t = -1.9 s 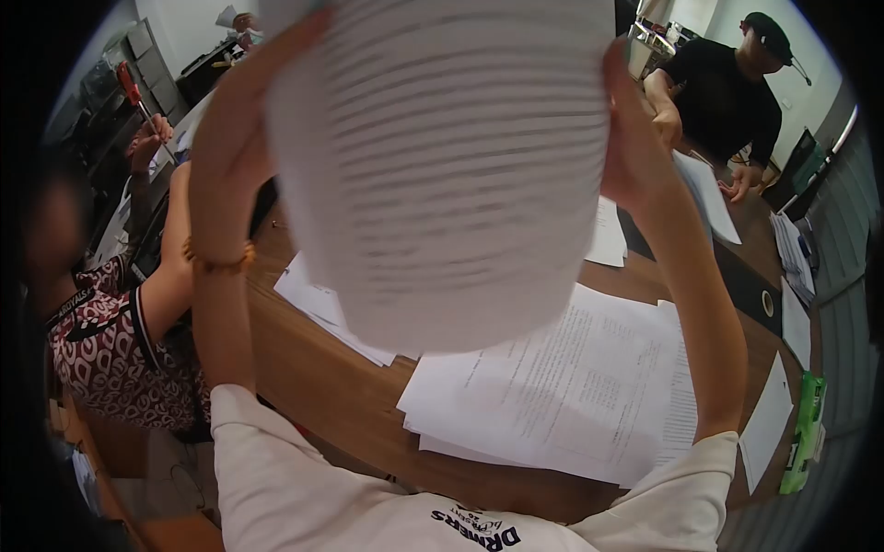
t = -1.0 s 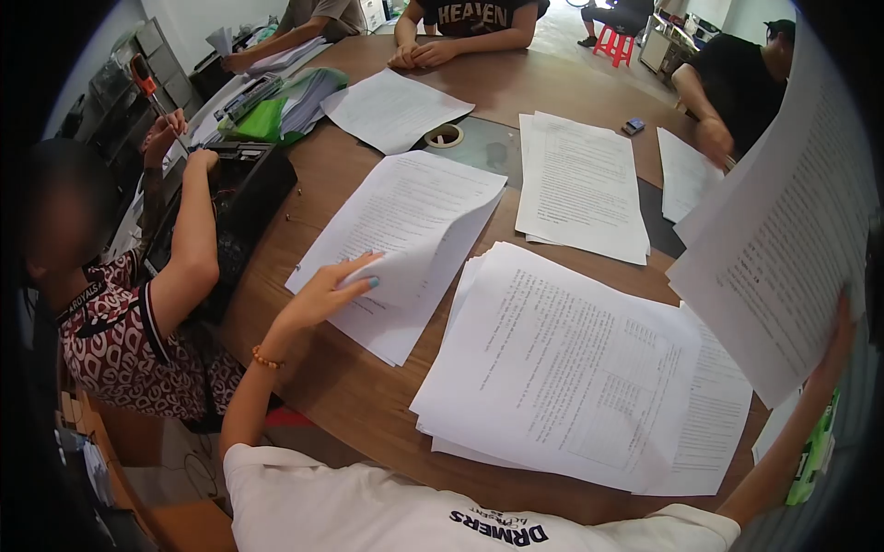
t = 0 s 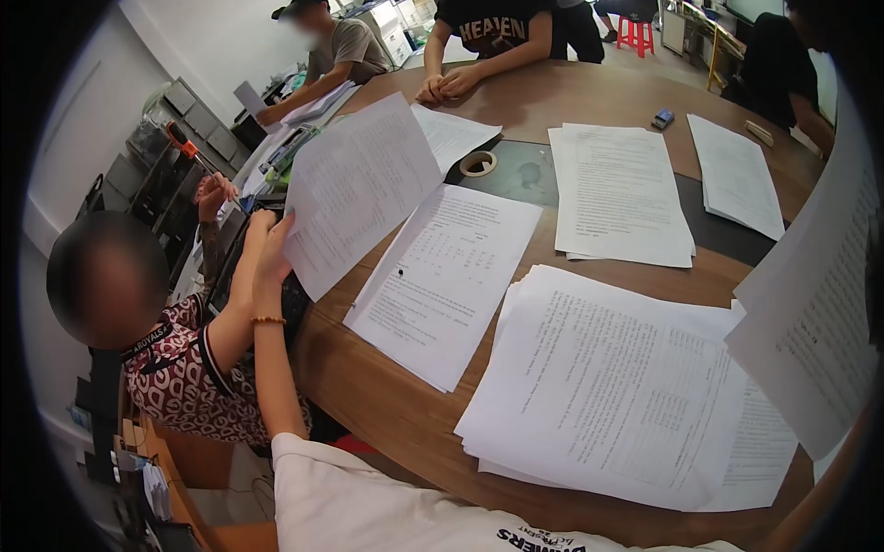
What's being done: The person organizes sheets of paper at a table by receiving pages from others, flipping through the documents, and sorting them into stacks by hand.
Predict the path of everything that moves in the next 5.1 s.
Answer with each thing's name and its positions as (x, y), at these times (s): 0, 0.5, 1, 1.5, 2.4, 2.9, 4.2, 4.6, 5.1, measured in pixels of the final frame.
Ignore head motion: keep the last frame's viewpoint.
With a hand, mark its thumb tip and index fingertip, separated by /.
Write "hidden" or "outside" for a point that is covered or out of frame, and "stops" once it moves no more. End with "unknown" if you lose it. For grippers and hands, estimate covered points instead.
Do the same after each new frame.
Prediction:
printed pages with bold heading: (815, 304) (844, 241) (837, 276) (753, 232) (615, 256) (566, 246) (584, 277) (598, 270) (425, 217)
printed sheet with text and form: (359, 190) (354, 162) (354, 176) (415, 146) (395, 155) stops
printed sheet with number table: hidden hidden hidden hidden hidden hidden (626, 241) (644, 256) (707, 180)
left hand: (288, 213)/(291, 216) (288, 200)/(295, 196) (326, 157)/(309, 140) (410, 166)/(401, 172) (485, 225)/(510, 211) (476, 209)/(500, 199) (512, 255)/(547, 223) (510, 250)/(549, 223) (301, 177)/(335, 169)

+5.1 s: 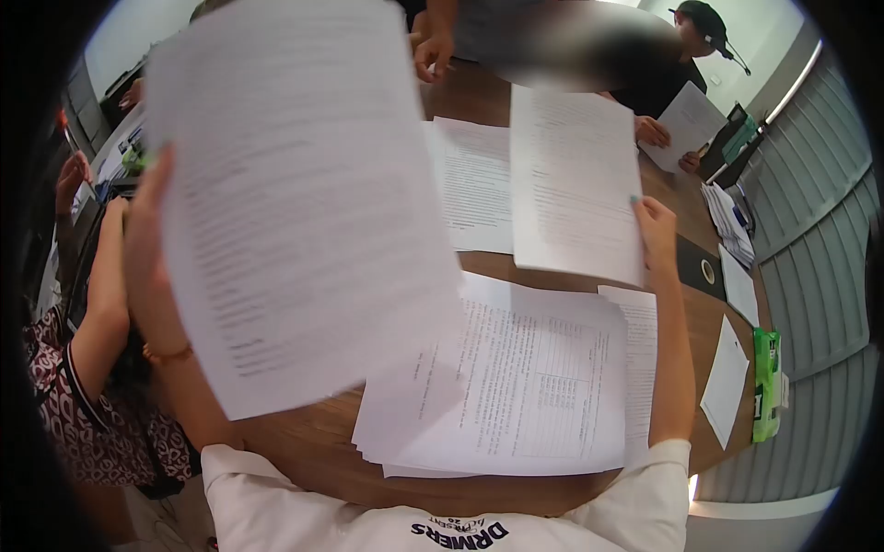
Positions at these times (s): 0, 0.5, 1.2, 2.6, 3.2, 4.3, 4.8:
printed pages with bold heading: (304, 207) (202, 190) (194, 220) (667, 238) (654, 252) (568, 297) (602, 259)
printed sheet with black dot: (268, 277) (268, 277) (268, 277) (277, 171) (217, 163) (280, 147) (280, 147)
printed sheet with number table: (576, 182) (505, 188) (487, 194) stops
left hand: (175, 152)/(212, 146) (83, 236)/(88, 186) (74, 220)/(105, 186) (222, 149)/(219, 148) (285, 184)/(293, 166) (423, 216)/(443, 208) (424, 227)/(453, 231)
right hand: (631, 201)/(627, 204) (545, 195)/(554, 200) (518, 162)/(514, 168) (716, 272)/(709, 260) (707, 286)/(698, 274) (638, 312)/(629, 301) (671, 292)/(659, 289)

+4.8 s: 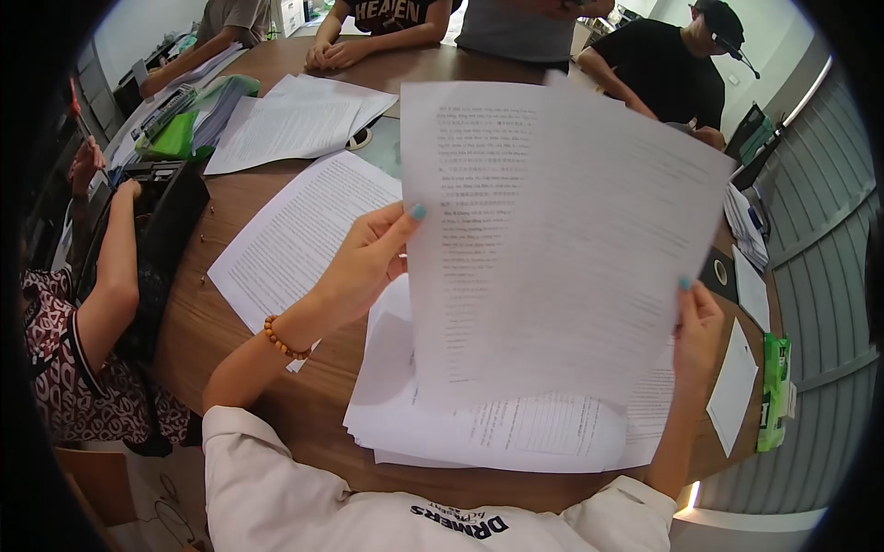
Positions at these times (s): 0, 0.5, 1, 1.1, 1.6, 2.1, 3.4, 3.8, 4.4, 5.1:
printed pages with bold heading: (608, 248) (679, 239) (721, 260) (713, 265) (712, 290) (706, 281) (725, 304) (723, 302) (715, 297) (709, 289)
densely printed sheet: (463, 235) (488, 208) (448, 126) (473, 156) (492, 200) stops
sheet full of text: (297, 241) (297, 241) (297, 241) (297, 241) (297, 241) (297, 241) (309, 221) (265, 197) (254, 138) (288, 126)
sheet with printed paragraphs: hidden hidden hidden hidden hidden hidden hidden (266, 261) (328, 259) (328, 259)
left hand: (417, 206)/(449, 211) (393, 181)/(421, 178) (384, 88)/(385, 98) (411, 114)/(407, 124) (388, 172)/(393, 151) (278, 350)/(292, 289) (230, 251)/(219, 243) (171, 190)/(168, 198) (175, 115)/(171, 119) (307, 179)/(318, 154)
right hand: (678, 287)/(666, 283) (735, 299)/(729, 288) (769, 328)/(763, 316) (765, 335)/(759, 323) (766, 358)/(761, 345) (759, 350)/(755, 334) (768, 370)/(767, 354) (767, 370)/(767, 352) (768, 364)/(766, 347) (760, 342)/(755, 329)

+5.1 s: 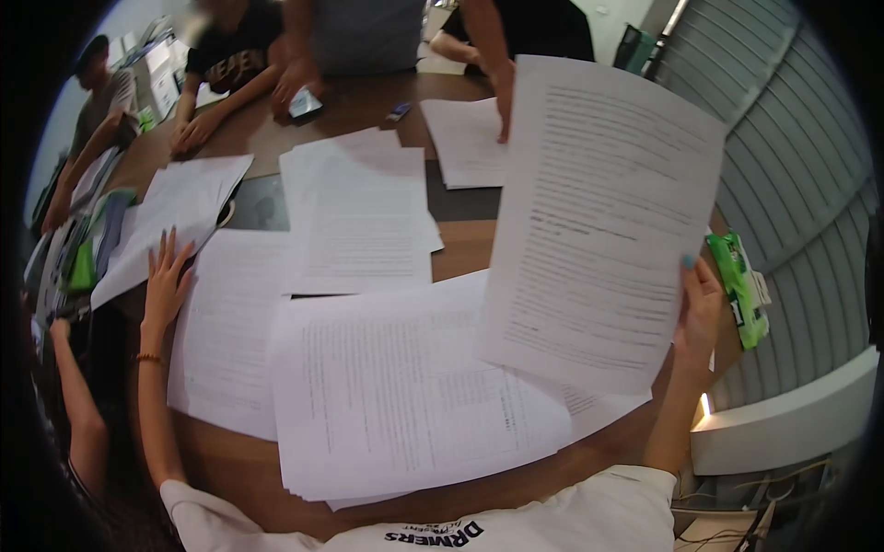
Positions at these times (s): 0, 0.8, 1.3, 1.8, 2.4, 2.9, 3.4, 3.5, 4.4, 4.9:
printed pages with bold heading: (608, 228) (415, 173) (360, 204) stops
sheet with printed paragraphs: (228, 331) (228, 331) (228, 331) (228, 331) (228, 331) (228, 331) (228, 331) (228, 331) (175, 303) (184, 342)
printed text pages: (605, 407) (605, 407) (605, 407) (605, 407) (581, 328) (577, 298) (549, 290) (546, 286) (562, 283) (565, 287)
left hand: (190, 272)/(191, 245) (271, 200)/(271, 196) (298, 190)/(291, 197) (286, 190)/(290, 192) (275, 191)/(281, 193) (206, 231)/(208, 214) (242, 451)/(224, 389) (228, 439)/(218, 396) (105, 346)/(91, 334) (116, 355)/(123, 368)
right hand: (687, 264)/(677, 251) (482, 147)/(479, 157) (409, 170)/(417, 175) (485, 159)/(481, 164) (622, 309)/(633, 310) (646, 252)/(641, 241) (627, 242)/(625, 239) (624, 237)/(622, 235) (630, 238)/(627, 234) (632, 239)/(627, 234)

